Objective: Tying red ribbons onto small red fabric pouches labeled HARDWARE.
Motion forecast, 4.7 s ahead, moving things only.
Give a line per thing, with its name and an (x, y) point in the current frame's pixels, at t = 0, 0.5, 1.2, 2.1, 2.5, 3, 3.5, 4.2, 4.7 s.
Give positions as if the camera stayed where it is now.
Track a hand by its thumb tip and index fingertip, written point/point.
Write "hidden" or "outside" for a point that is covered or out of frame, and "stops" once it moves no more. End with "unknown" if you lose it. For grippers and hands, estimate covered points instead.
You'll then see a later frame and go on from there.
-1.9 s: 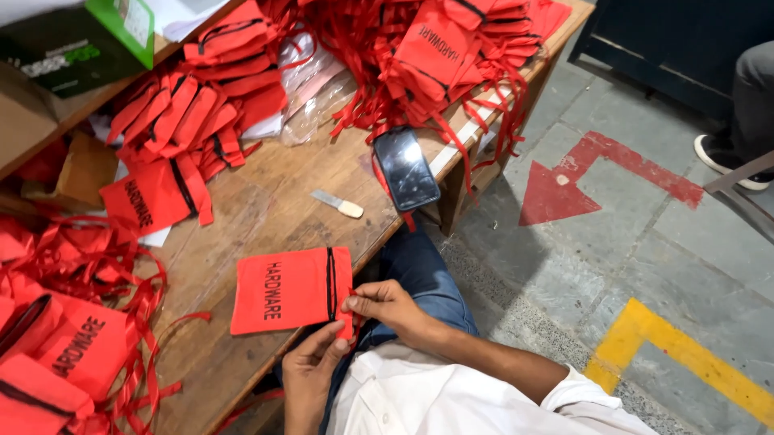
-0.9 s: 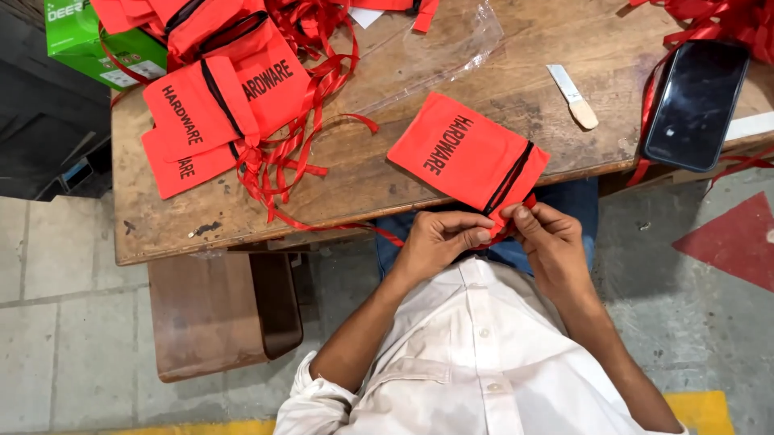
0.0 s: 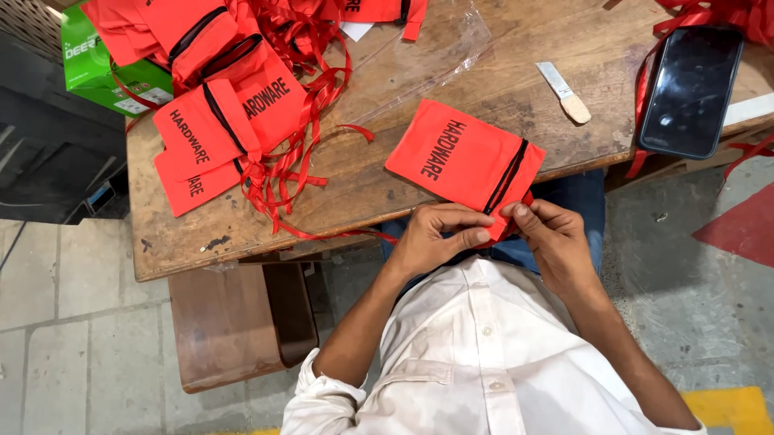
long red ribbon: (377, 236) (378, 236) (482, 260) (466, 281) (467, 277) (465, 280) (464, 281) (466, 272) (468, 270)
right hand: (525, 209)/(509, 212) (524, 210)/(508, 212) (540, 232)/(541, 258) (514, 246)/(526, 277) (509, 239)/(529, 266) (505, 244)/(520, 261) (515, 244)/(503, 253) (503, 239)/(500, 250) (500, 238)/(495, 239)

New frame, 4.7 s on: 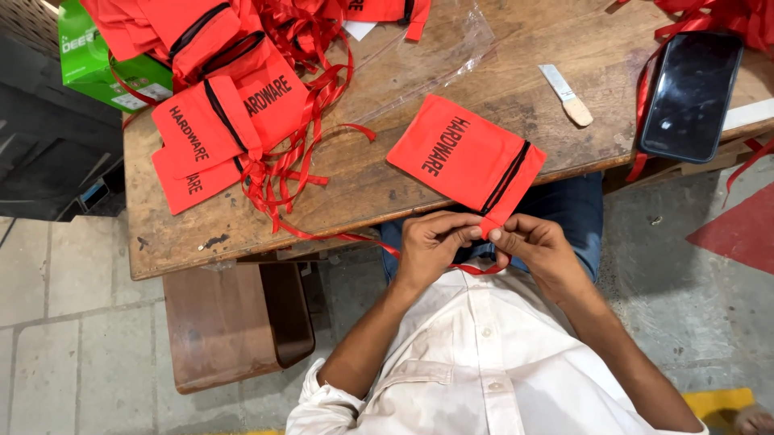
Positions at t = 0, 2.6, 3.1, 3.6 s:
red HARDWARE fabric pouch: (467, 156) (457, 130) (455, 132) (466, 135)
right hand: (497, 236)/(492, 237) (487, 202)/(477, 191) (489, 196)/(480, 192) (484, 195)/(487, 193)

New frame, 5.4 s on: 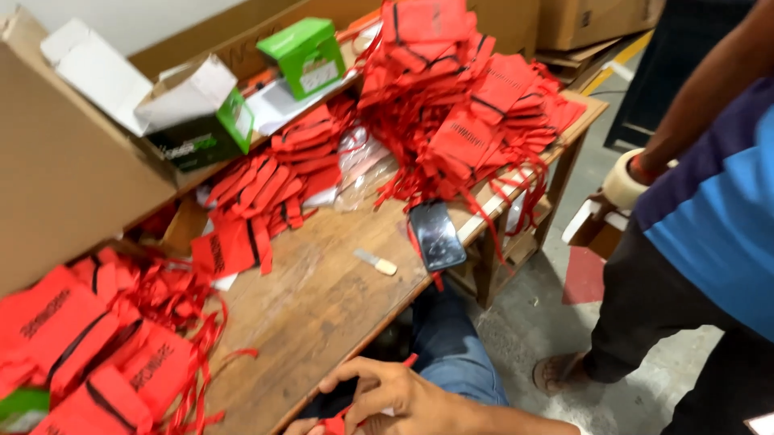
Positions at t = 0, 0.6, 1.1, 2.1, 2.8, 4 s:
red HARDWARE fabric pouch: (335, 423) outside (335, 417) (339, 406) (378, 407) (386, 406)
right hand: outside/(351, 433) (354, 429)/(348, 427) (361, 411)/(356, 403) (368, 422)/(360, 415) (423, 257)/(460, 205) (423, 252)/(461, 201)

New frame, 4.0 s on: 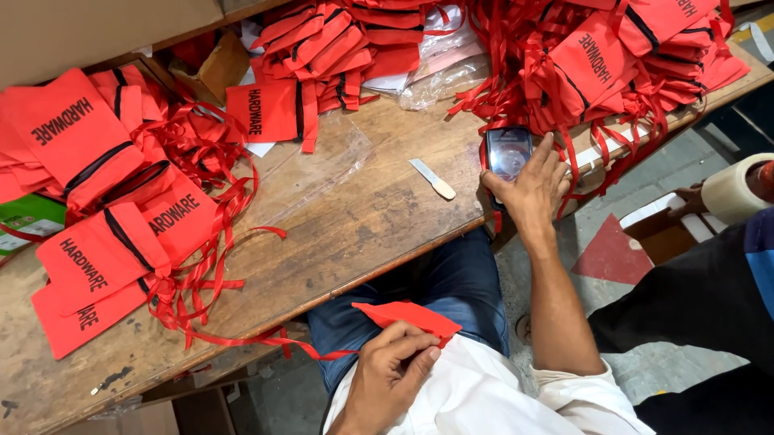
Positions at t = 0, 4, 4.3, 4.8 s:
red HARDWARE fabric pouch: (411, 318) (358, 300) (402, 330) (374, 294)
long red ribbon: (322, 356) hidden (291, 358) (286, 367)
left hand: (436, 352)/(438, 345) (350, 317)/(359, 318) (395, 325)/(397, 314) (377, 336)/(389, 334)
right hand: (486, 177)/(555, 135) (382, 341)/(381, 330) (413, 310)/(416, 299) (420, 272)/(420, 282)

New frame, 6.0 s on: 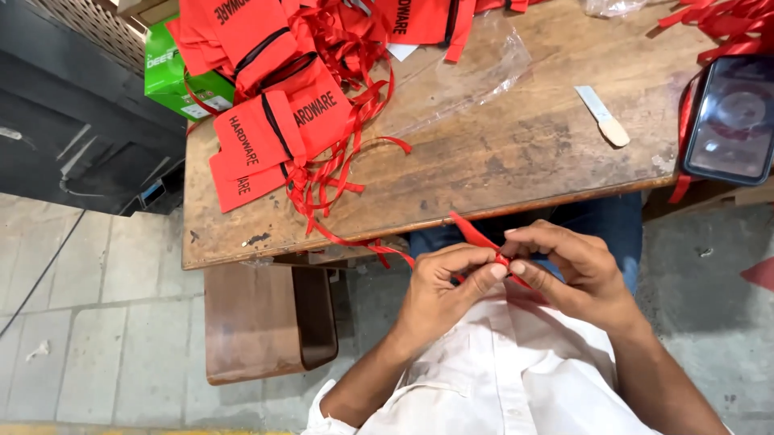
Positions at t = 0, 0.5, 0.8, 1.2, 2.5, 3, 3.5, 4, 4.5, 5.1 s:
red HARDWARE fabric pouch: (486, 245) (487, 240) (485, 244) (481, 245) (479, 253) (486, 245) (496, 262) (477, 248) (483, 241) (544, 246)
left hand: (499, 270)/(499, 259) (492, 265)/(501, 260) (493, 270)/(495, 256) (495, 272)/(492, 261) (496, 284)/(496, 279) (500, 272)/(498, 258) (498, 275)/(500, 264) (464, 272)/(470, 262) (480, 255)/(482, 242) (463, 252)/(468, 247)
right hand: (516, 265)/(511, 238) (509, 278)/(504, 256) (510, 290)/(500, 256) (509, 271)/(506, 254) (505, 294)/(498, 265) (510, 275)/(513, 260) (507, 276)/(522, 263) (514, 294)/(508, 267) (513, 270)/(523, 256) (531, 275)/(527, 245)

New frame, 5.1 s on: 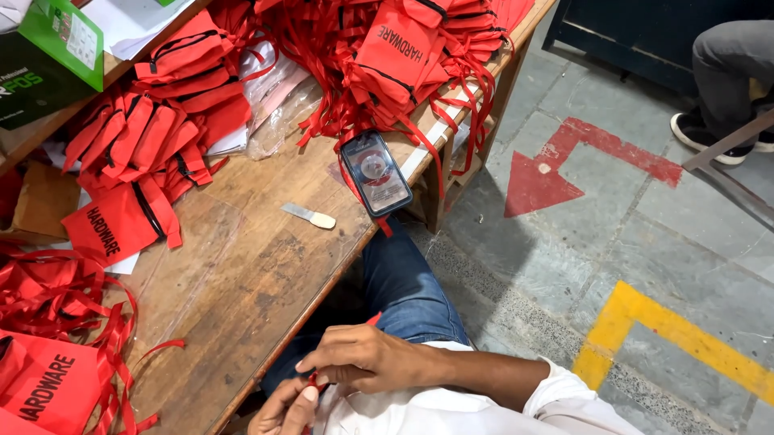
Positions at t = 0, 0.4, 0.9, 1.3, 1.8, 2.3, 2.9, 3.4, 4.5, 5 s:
red HARDWARE fabric pouch: (345, 342) (326, 376) (314, 381) (305, 384) (286, 385) (256, 214) (189, 243) stops
long red ribbon: outside outside outside outside outside (279, 367) (274, 357) (281, 365) (263, 376) (282, 376)
small knife with pale handle: (310, 216) (310, 216) (310, 216) (310, 216) (310, 216) (310, 216) (305, 219) (326, 220) (308, 387) (318, 390)
left hand: (308, 393)/(310, 385) (324, 390)/(331, 381) (325, 394)/(331, 382) (308, 396)/(317, 386) (297, 403)/(304, 394) outside/(277, 434) (298, 419)/(285, 388) (317, 429)/(309, 389) (236, 423)/(267, 388) (289, 408)/(284, 398)
right hand: (329, 385)/(304, 369) (342, 378)/(325, 372) (338, 377)/(330, 369) (357, 362)/(355, 365) (353, 388)/(355, 388) (326, 215)/(308, 210) (320, 236)/(326, 221) (339, 226)/(349, 224) (319, 379)/(315, 385) (319, 385)/(318, 397)

